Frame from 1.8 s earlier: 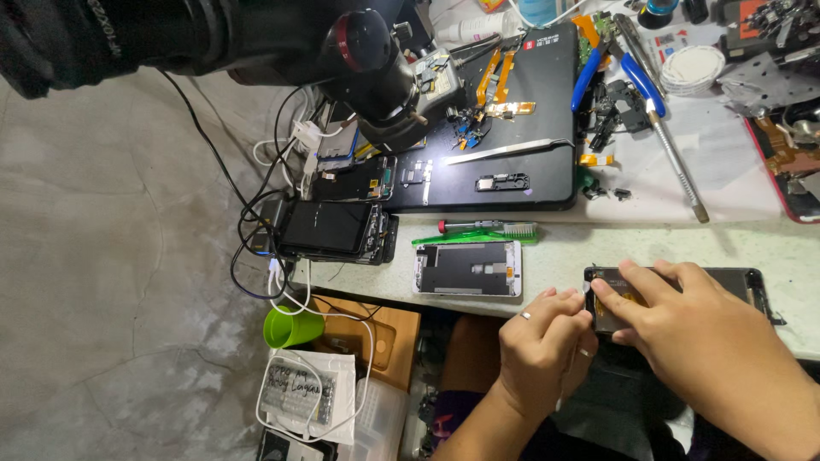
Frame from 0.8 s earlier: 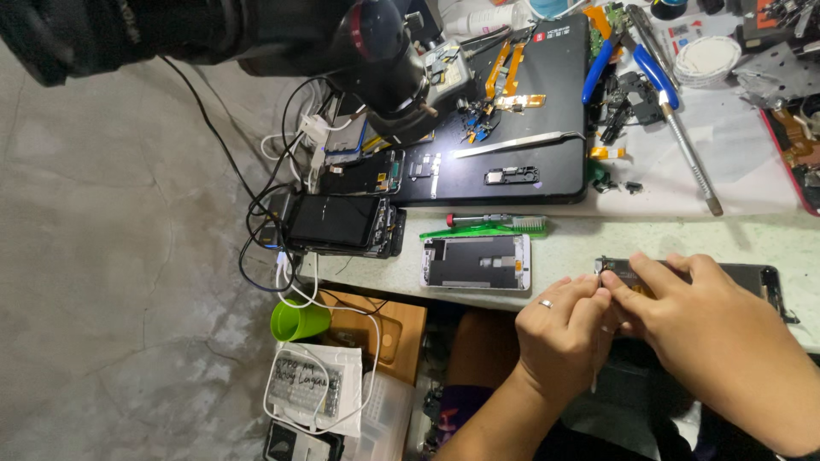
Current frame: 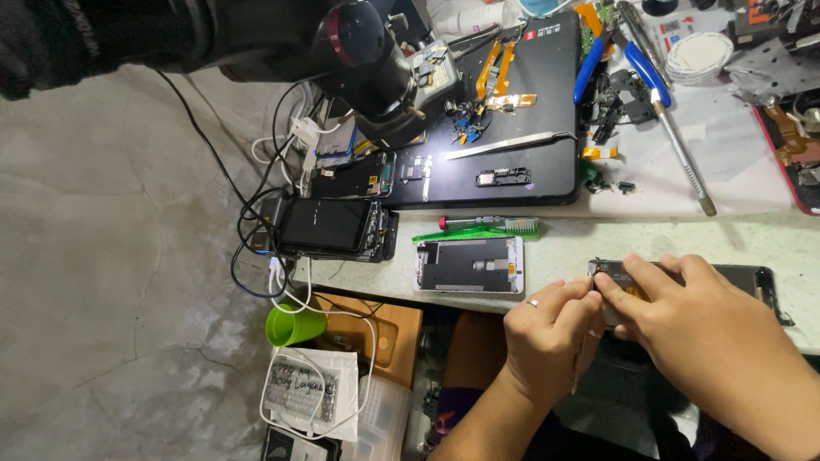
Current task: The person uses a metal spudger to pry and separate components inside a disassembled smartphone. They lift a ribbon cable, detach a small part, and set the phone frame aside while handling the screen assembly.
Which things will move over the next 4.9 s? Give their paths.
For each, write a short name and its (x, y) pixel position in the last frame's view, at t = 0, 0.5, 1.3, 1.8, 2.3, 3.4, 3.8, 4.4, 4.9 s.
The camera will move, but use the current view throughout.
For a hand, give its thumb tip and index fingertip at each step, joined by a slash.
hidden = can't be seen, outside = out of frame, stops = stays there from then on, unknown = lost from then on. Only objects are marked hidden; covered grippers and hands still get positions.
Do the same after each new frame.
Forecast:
metal spudger: (583, 339) (569, 335) (560, 333) (570, 331) (574, 336) (575, 337) (578, 332) (571, 339) (567, 350)
black phone screen assembly with orange ribbon cable: (684, 296) (686, 294) (681, 297) (679, 295) (681, 297) (678, 298) (679, 299) (683, 299) (692, 280)
left hand: (599, 312)/(594, 298) (591, 307)/(586, 297) (586, 304)/(577, 297) (585, 306)/(584, 289) (596, 309)/(591, 293) (591, 312)/(592, 295) (593, 305)/(591, 295) (595, 305)/(589, 300) (588, 333)/(586, 324)
right hand: (634, 333)/(607, 281) (627, 333)/(607, 280) (626, 339)/(604, 280) (632, 332)/(602, 281) (627, 335)/(604, 280) (624, 331)/(602, 281) (631, 331)/(605, 284) (626, 336)/(603, 279) (683, 335)/(619, 294)

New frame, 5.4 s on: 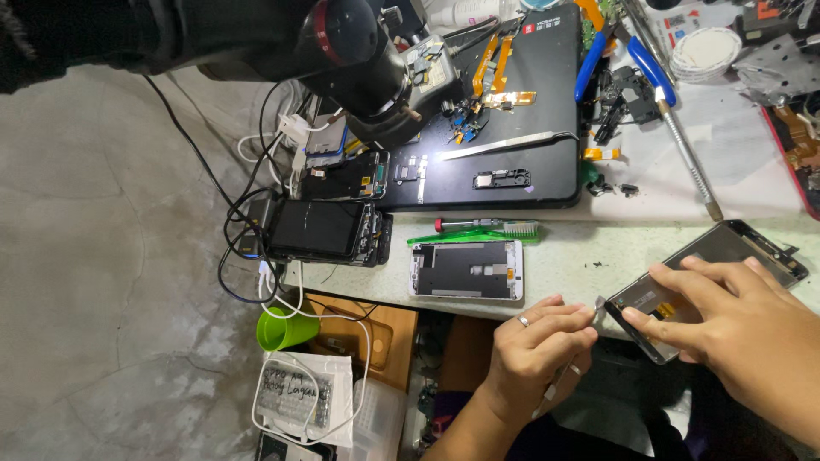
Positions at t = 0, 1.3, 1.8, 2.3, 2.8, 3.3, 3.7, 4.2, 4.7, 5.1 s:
left hand: (591, 345)/(587, 336) (587, 351)/(584, 346) (592, 348)/(584, 349) (591, 355)/(589, 346) (593, 348)/(590, 346) (596, 356)/(590, 352) (596, 359)/(588, 354) (603, 350)/(602, 346) (588, 352)/(582, 348) (590, 345)/(585, 345)
right hand: (682, 343)/(622, 306) (708, 368)/(637, 329) (688, 378)/(638, 333) (690, 378)/(639, 335) (687, 378)/(637, 337) (686, 375)/(640, 333) (686, 377)/(639, 336) (691, 366)/(642, 330) (688, 374)/(638, 332) (688, 375)/(639, 336)

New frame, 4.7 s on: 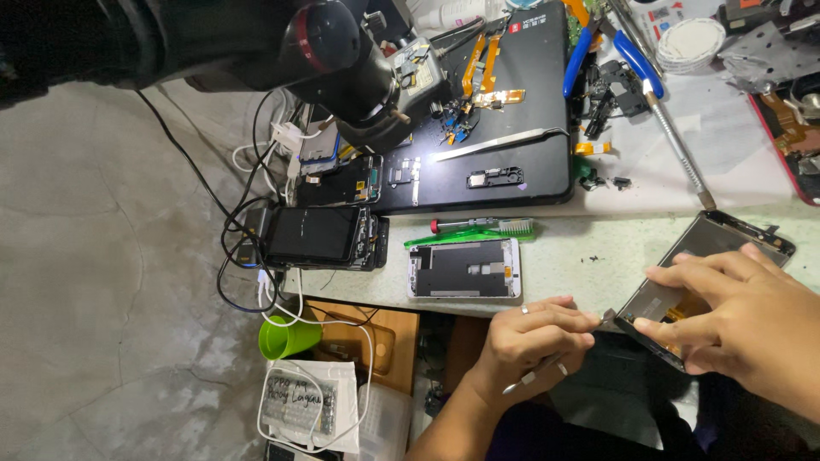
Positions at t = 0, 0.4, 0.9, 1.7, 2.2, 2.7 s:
metal spudger: (559, 353) (557, 350) (560, 352) (561, 350) (567, 346) (568, 328)
left hand: (588, 347)/(582, 343) (590, 340)/(585, 341) (589, 347)/(586, 343) (586, 348)/(588, 339) (599, 342)/(594, 335) (595, 316)/(591, 304)
right hand: (689, 366)/(638, 326) (689, 367)/(638, 330) (687, 365)/(638, 327) (684, 364)/(634, 325) (687, 365)/(634, 326) (734, 306)/(708, 293)

